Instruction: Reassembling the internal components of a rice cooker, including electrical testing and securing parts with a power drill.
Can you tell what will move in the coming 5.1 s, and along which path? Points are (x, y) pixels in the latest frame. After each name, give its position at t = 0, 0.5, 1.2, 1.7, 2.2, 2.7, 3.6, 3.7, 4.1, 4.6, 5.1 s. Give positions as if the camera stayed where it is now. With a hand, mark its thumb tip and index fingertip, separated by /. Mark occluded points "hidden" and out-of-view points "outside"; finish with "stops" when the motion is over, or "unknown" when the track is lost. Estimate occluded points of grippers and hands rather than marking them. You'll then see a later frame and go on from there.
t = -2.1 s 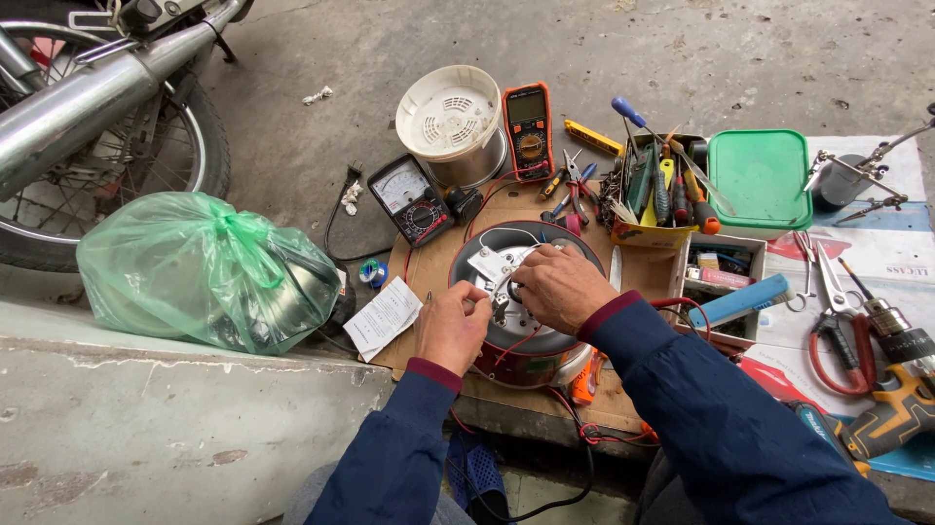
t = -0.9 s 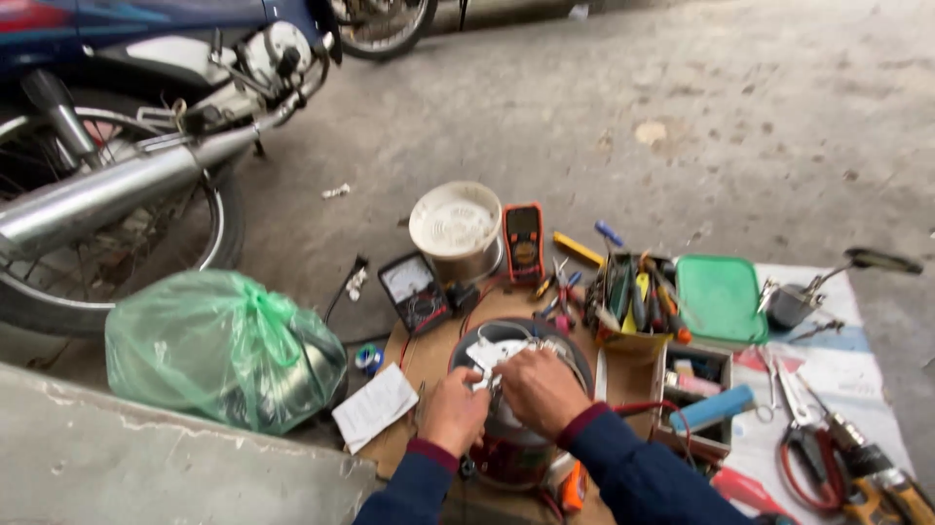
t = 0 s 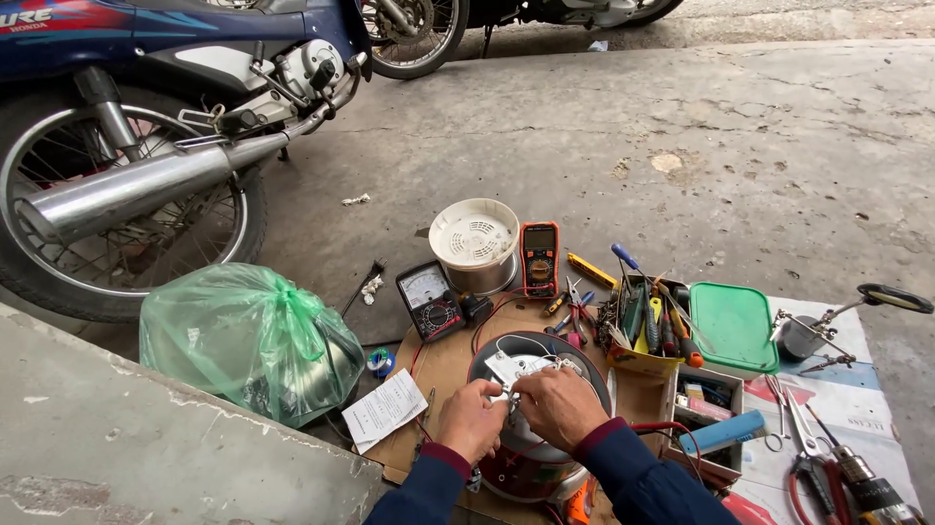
red rice cooker body: (536, 405) (540, 396) (541, 407) (536, 420) (525, 423) stops
left hand: (502, 406)/(501, 398) (500, 400)/(498, 390) (491, 390)/(498, 384) (483, 392)/(493, 384) (482, 391)/(493, 385) (483, 391)/(492, 384) (479, 387)/(492, 384) (478, 387)/(491, 383) (477, 386)/(490, 383) stops
right hand: (527, 396)/(521, 398) (537, 385)/(522, 376) (609, 417)/(613, 418) (591, 450)/(595, 493) (509, 361)/(506, 360) (517, 392)/(534, 417) (527, 424)/(532, 421) (526, 423)/(532, 420) (524, 425)/(529, 419) (525, 423)/(529, 420) (521, 407)/(519, 399)

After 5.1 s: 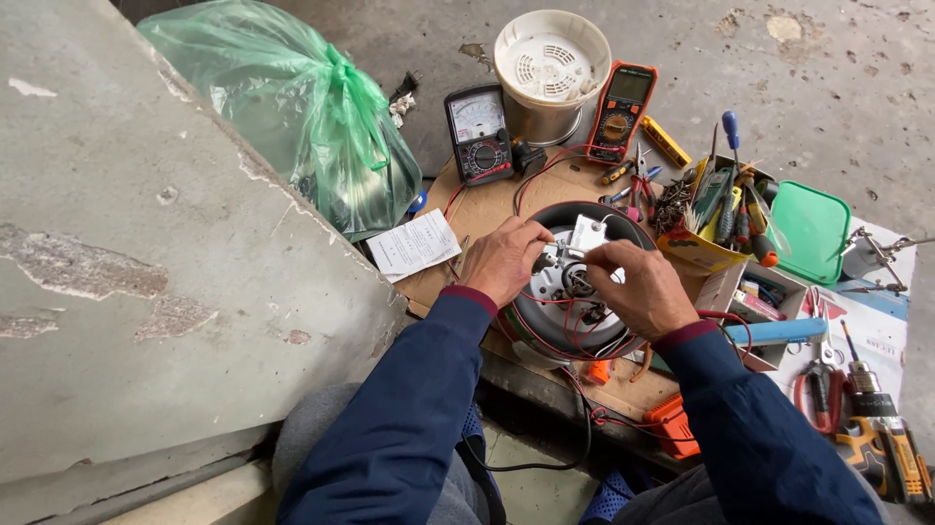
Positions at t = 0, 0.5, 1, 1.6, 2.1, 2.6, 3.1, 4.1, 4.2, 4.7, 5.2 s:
yellow and black cordless drill: (879, 429) (879, 429) (879, 429) (879, 429) (905, 462) (860, 405) (736, 246) (672, 232) (671, 231) (643, 189) (637, 188)
left hand: (542, 244)/(546, 243) (542, 247)/(544, 242) (534, 241)/(538, 237) (538, 244)/(549, 239) (550, 239)/(536, 248) (557, 238)/(543, 251) stops
right hand: (587, 271)/(585, 262) (565, 242)/(563, 240) (803, 246)/(804, 227) (847, 468)/(834, 482) (853, 469)/(848, 490) unknown

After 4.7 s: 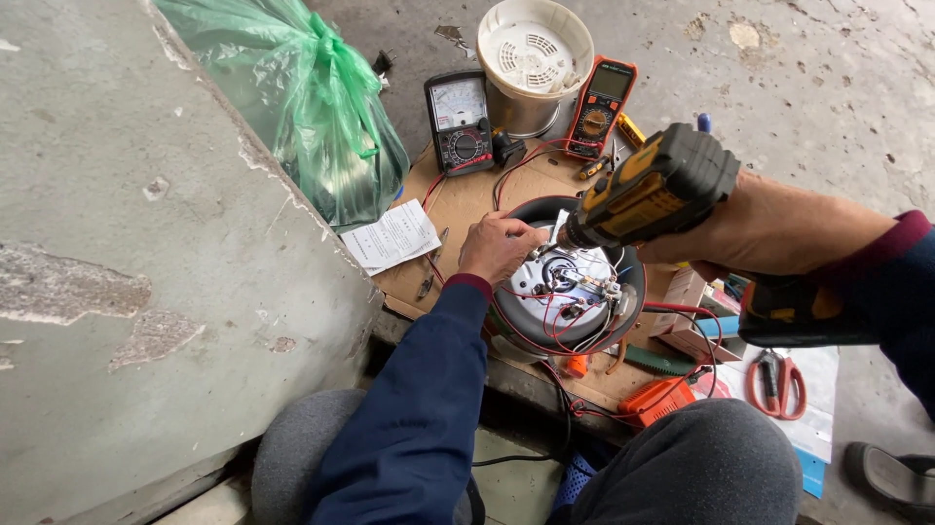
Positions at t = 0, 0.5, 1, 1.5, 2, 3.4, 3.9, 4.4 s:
left hand: (545, 234)/(532, 247) (543, 231)/(533, 241) (545, 227)/(537, 232) (554, 232)/(554, 238) (555, 235)/(547, 242) (553, 233)/(539, 242) stops

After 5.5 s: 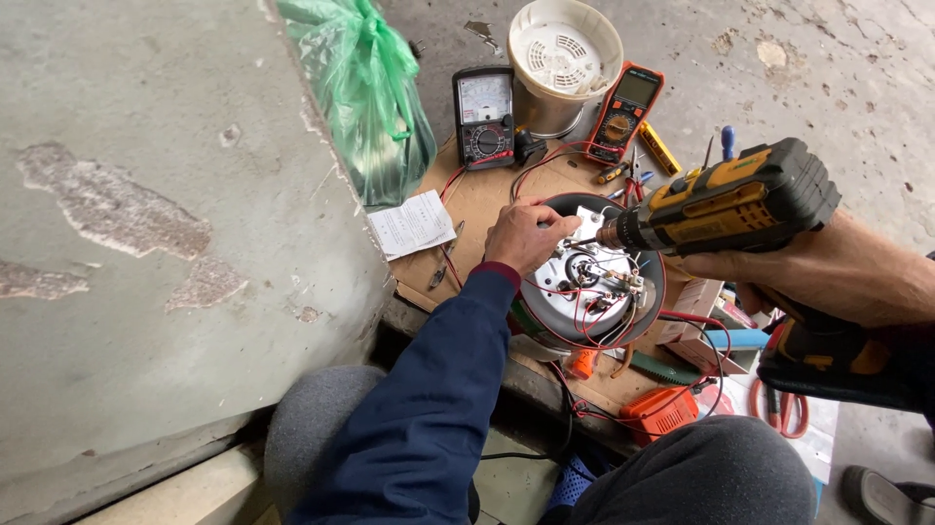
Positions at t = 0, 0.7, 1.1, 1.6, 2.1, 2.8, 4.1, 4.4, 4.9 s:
yellow and black cordless drill: (728, 207) outside outside (882, 491) outside stops
small grey electrical component: hidden hidden hidden hidden (595, 232) (602, 303) (554, 306) (549, 307) (560, 306)
left hand: (577, 222)/(558, 236) (574, 226)/(557, 238) (576, 226)/(559, 234) (567, 212)/(556, 213) (597, 217)/(588, 221) (605, 309)/(603, 310) (566, 318)/(568, 308) (569, 318)/(572, 310) (577, 315)/(580, 309)
right hand: (698, 270)/(690, 257) (812, 340)/(789, 313) outside (865, 477)/(819, 463) (859, 458)/(853, 454) (610, 321)/(598, 322) (571, 329)/(561, 324) (568, 328)/(560, 331) (585, 340)/(578, 326)

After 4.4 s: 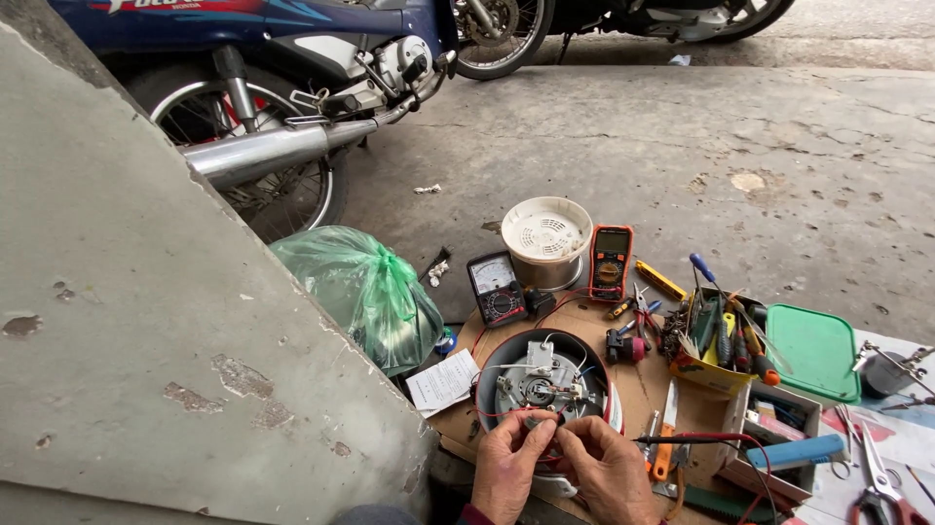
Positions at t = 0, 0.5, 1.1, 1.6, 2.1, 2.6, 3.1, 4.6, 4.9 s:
small orange-handled cutters: (673, 489) (673, 489) (673, 489) (673, 489) (673, 489) (678, 455) (692, 454) (821, 507) (821, 507)
small grey electrical component: (538, 421) (540, 418) (517, 381) (497, 333) (488, 331) (487, 336) (457, 320) (491, 320) (502, 324)
left hand: (549, 427)/(555, 420) (555, 423)/(561, 418) (534, 388)/(538, 380) (510, 331)/(511, 325) (495, 330)/(496, 322) (498, 333)/(498, 326) (466, 315)/(463, 309) (497, 324)/(502, 314) (508, 330)/(517, 321)
right hand: (562, 439)/(559, 443) (587, 449)/(580, 436) (694, 479)/(685, 473) (684, 496)/(689, 487) (667, 485)/(673, 483) (677, 470)/(686, 471) (689, 467)/(691, 470) (797, 363)/(792, 372) (638, 318)/(643, 323)

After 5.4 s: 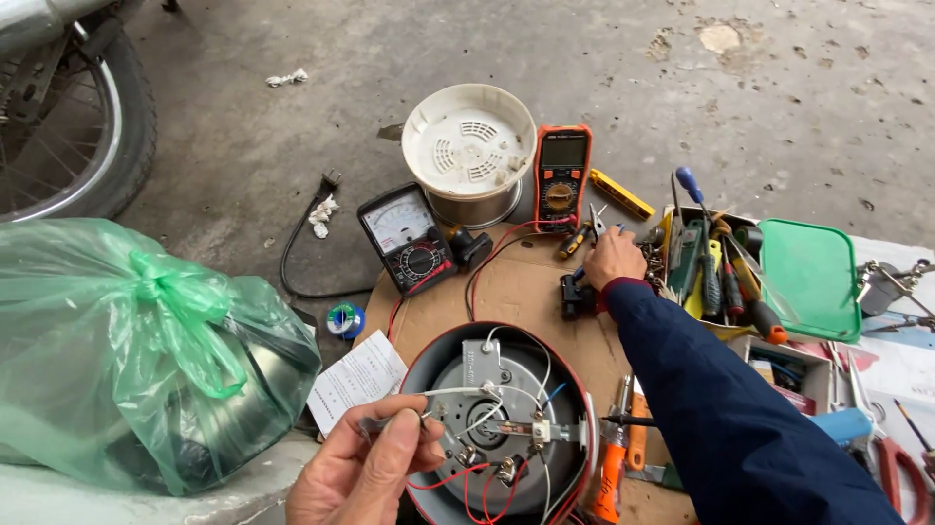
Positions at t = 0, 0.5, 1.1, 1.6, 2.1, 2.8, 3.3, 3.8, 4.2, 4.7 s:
red-handled long-nose pliers: (599, 233) (652, 245) outside outside outside outside (506, 518) (517, 491) (511, 524) (506, 519)
small grey electrical component: (389, 424) (407, 406) (444, 462) (393, 444) (403, 428) (330, 521) (376, 460) (379, 446) (399, 454) (404, 457)
left hand: (403, 436)/(418, 408) (417, 420)/(436, 390) (455, 484)/(467, 458) (407, 472)/(421, 441) (408, 459)/(422, 443) outside/(345, 510) (369, 470)/(399, 451) (389, 475)/(403, 449) (407, 478)/(419, 455) (410, 477)/(410, 460)
right hand: (601, 248)/(614, 245) (655, 242)/(653, 223) outside outside outside outside outside outside/(516, 495) outside/(504, 520) outside/(505, 495)

